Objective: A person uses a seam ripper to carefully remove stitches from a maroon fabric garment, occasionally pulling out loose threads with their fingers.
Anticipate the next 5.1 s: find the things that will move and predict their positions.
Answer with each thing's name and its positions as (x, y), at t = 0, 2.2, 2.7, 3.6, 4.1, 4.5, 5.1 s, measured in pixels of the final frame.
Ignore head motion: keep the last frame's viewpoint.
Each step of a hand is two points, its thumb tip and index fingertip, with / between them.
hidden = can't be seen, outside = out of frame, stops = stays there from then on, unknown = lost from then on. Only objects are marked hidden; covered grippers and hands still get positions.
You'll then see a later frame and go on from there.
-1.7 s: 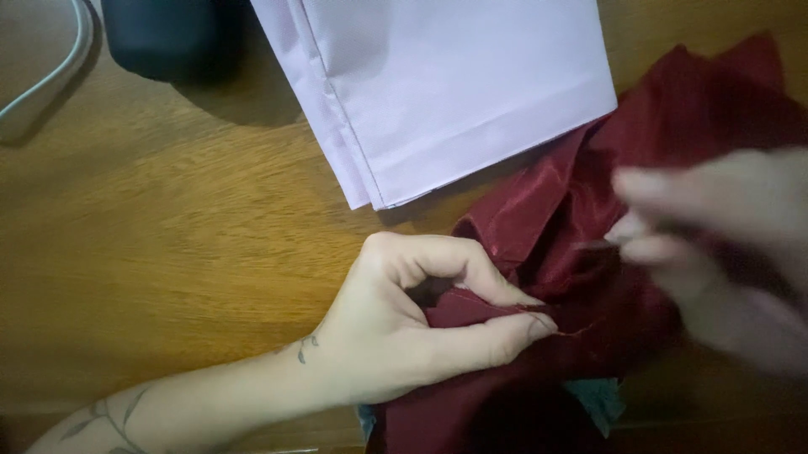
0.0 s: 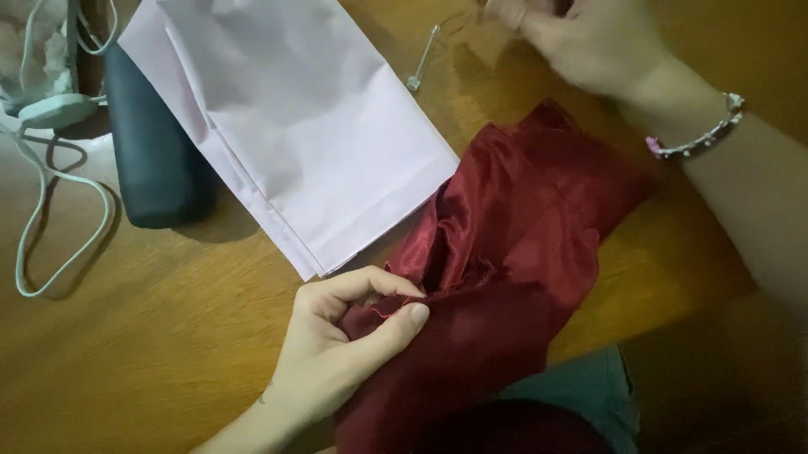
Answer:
maroon fabric garment: (492, 277) (478, 284) (463, 276) (478, 264) (478, 269) (465, 264) (465, 269)
green-handled seam ripper: hidden hidden hidden (553, 99) (560, 114) (565, 127) (533, 170)
left hand: (424, 309)/(424, 307) (420, 312)/(422, 307) (391, 279)/(390, 293) (367, 276)/(358, 297) (364, 274)/(362, 286) (340, 272)/(347, 278) (341, 284)/(358, 285)
right hand: (486, 13)/(480, 14) (499, 59)/(484, 66) (492, 216)/(471, 231) (495, 186)/(493, 170) (515, 120)/(511, 121) (491, 166)/(482, 154) (482, 214)/(474, 208)

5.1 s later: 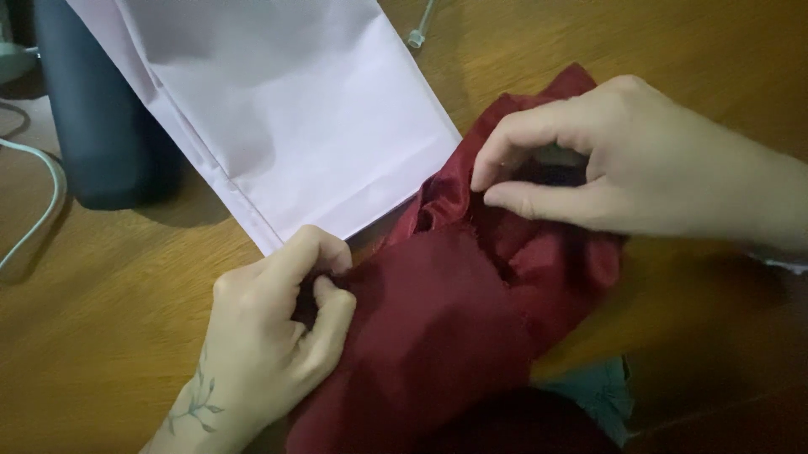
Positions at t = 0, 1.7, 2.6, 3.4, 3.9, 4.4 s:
maroon fabric garment: (467, 271) (478, 282) (465, 249) (470, 255) (467, 247) (467, 255)
green-handled seam ripper: (558, 158) hidden hidden hidden (568, 389) (569, 394)
left hand: (323, 284)/(342, 287) (402, 306)/(389, 285) (391, 339)/(387, 366) (384, 339)/(386, 368) (406, 355)/(447, 323) (418, 344)/(415, 369)

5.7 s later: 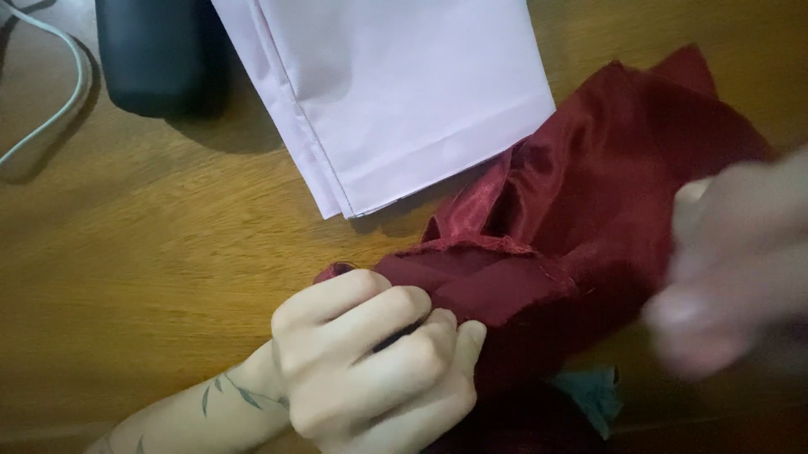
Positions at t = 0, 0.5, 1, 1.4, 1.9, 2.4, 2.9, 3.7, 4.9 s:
maroon fabric garment: (555, 246) (558, 240) (559, 235) (561, 225) (568, 209) (566, 209) (563, 215) (562, 220) (570, 224)
green-handled seam ripper: hidden hidden (661, 391) (611, 377) (608, 339) (633, 328) (649, 358) (650, 386) hidden
left hand: (478, 308)/(456, 358) (484, 311)/(454, 342) (472, 349)/(465, 374) (472, 355)/(465, 367) (499, 297)/(470, 253) (446, 335)/(472, 300) (476, 399)/(474, 364) (477, 374)/(455, 383) (481, 339)/(478, 372)

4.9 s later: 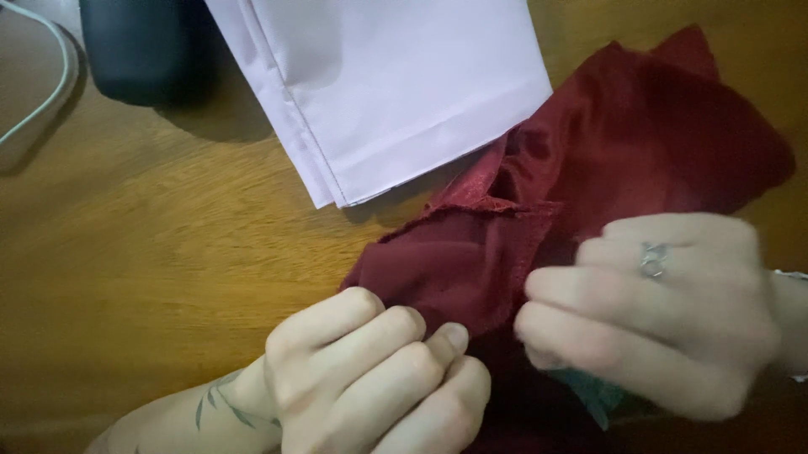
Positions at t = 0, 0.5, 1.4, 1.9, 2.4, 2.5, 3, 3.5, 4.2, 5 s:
green-handled seam ripper: hidden (631, 380) hidden hidden (620, 385) (624, 388) (633, 374) (641, 363) (602, 355) (574, 357)
left hand: (464, 340)/(462, 372) (459, 343)/(455, 376) (454, 353)/(455, 358) (412, 325)/(422, 341) (445, 354)/(491, 313) (449, 337)/(491, 315) (453, 325)/(475, 299) (472, 295)/(452, 330) (475, 311)/(474, 287) (468, 322)/(480, 293)
right hand: (530, 344)/(528, 317) (537, 324)/(523, 305) (538, 344)/(515, 307) unknown

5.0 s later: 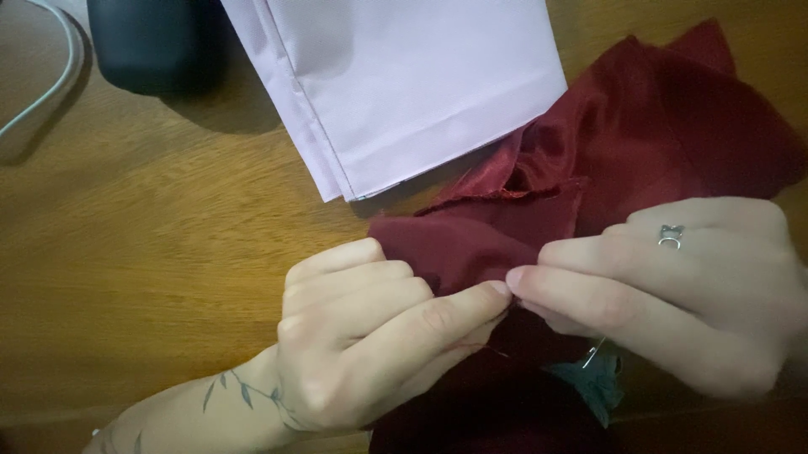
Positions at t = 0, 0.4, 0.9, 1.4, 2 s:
green-handled seam ripper: (593, 351) (614, 350) (640, 294) (706, 286) (586, 352)
left hand: (486, 313)/(498, 285) (488, 321)/(493, 290) (484, 294)/(491, 286) (489, 307)/(487, 286) (494, 319)/(494, 289)
right hand: (535, 313)/(513, 274) (540, 298)/(565, 314) (542, 281)/(532, 257) (597, 297)/(563, 254) (536, 305)/(520, 276)

